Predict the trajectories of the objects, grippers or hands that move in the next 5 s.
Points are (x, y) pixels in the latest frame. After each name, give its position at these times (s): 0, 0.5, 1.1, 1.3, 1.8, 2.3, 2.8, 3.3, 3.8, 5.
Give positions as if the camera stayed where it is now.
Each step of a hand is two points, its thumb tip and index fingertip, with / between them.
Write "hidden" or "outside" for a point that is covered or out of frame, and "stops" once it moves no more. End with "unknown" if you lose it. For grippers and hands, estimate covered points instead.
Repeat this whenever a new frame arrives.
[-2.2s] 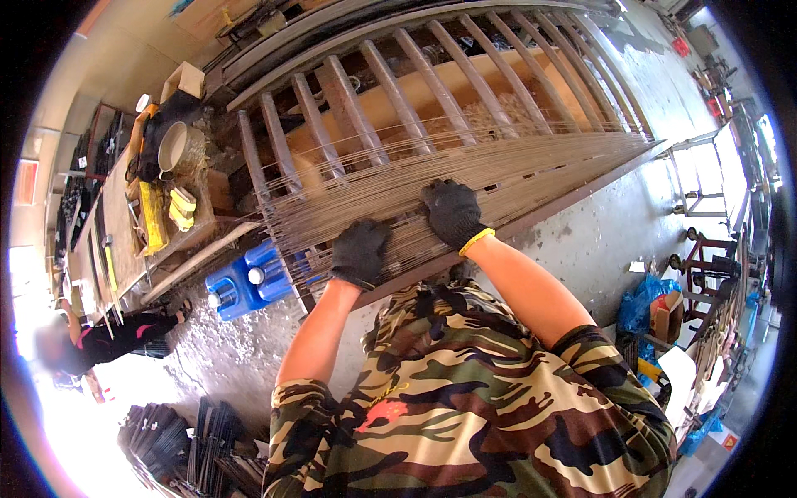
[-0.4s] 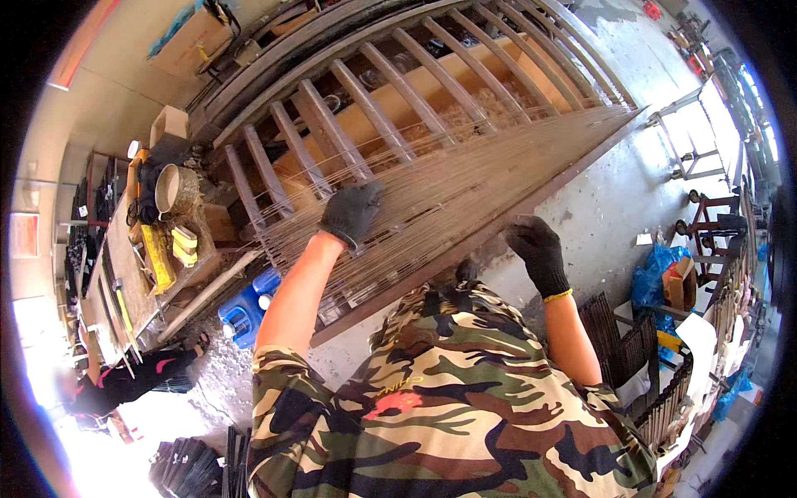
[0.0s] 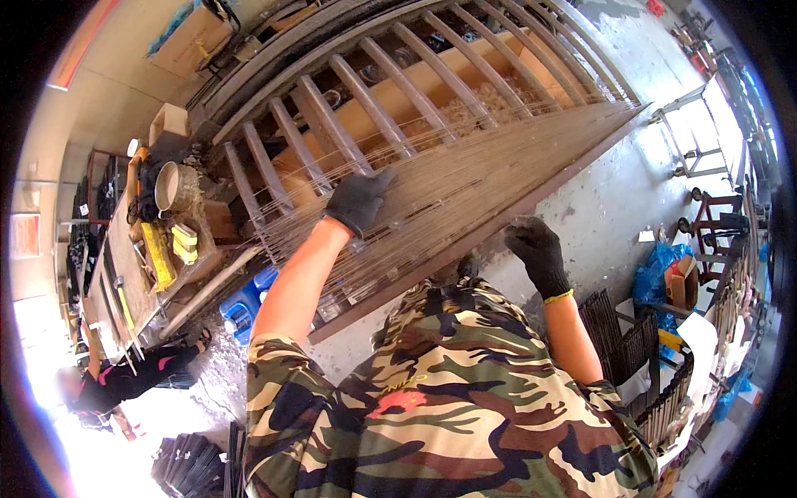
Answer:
bundle of long thin metal rods: (436, 197) (438, 195) (453, 188) (453, 187) (443, 190) (417, 204) (411, 212) (410, 207) (421, 202) (410, 191)
left hand: (378, 197)/(393, 172) (309, 136)/(302, 115) (410, 207)/(430, 187) (412, 201)/(435, 187) (332, 185)/(325, 169) (357, 278)/(343, 257) (390, 266)/(369, 234) (384, 264)/(369, 232) (385, 228)/(375, 191) (374, 244)/(371, 236)
right hand: (510, 243)/(513, 227) (524, 246)/(528, 231) (518, 250)/(520, 241) (519, 251)/(521, 243) (521, 241)/(524, 231) (424, 208)/(429, 197) (420, 210)/(424, 202) (477, 121)/(483, 127) (434, 203)/(430, 175) (424, 205)/(418, 189)

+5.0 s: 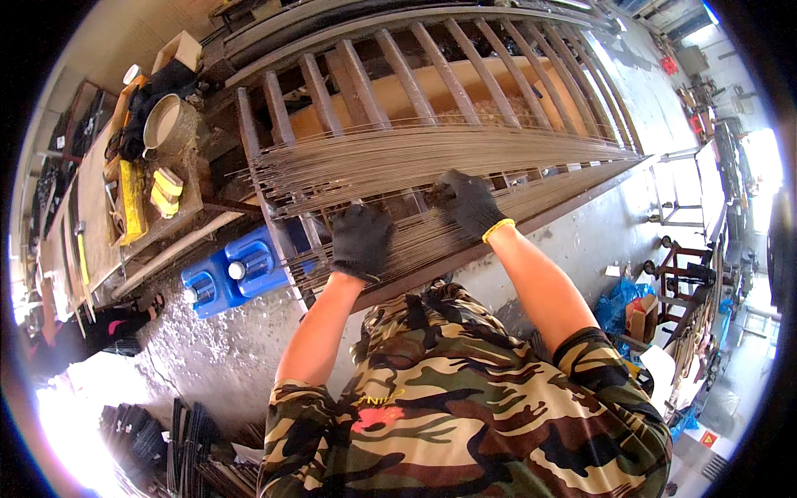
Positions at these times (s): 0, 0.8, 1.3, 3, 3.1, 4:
bundle of long thin metal rods: (430, 184) (456, 172) (470, 168) (617, 190) (629, 194) (618, 202)
left hand: (390, 231)/(388, 221) (395, 237)/(386, 187) (397, 238)/(402, 198) (416, 366)/(415, 346) (415, 368)/(413, 347) (508, 319)/(495, 307)
right hand: (444, 201)/(440, 184) (522, 234)/(525, 219) (486, 241)/(495, 217) (675, 144)/(665, 142) (692, 147)/(684, 142) (616, 224)/(619, 225)

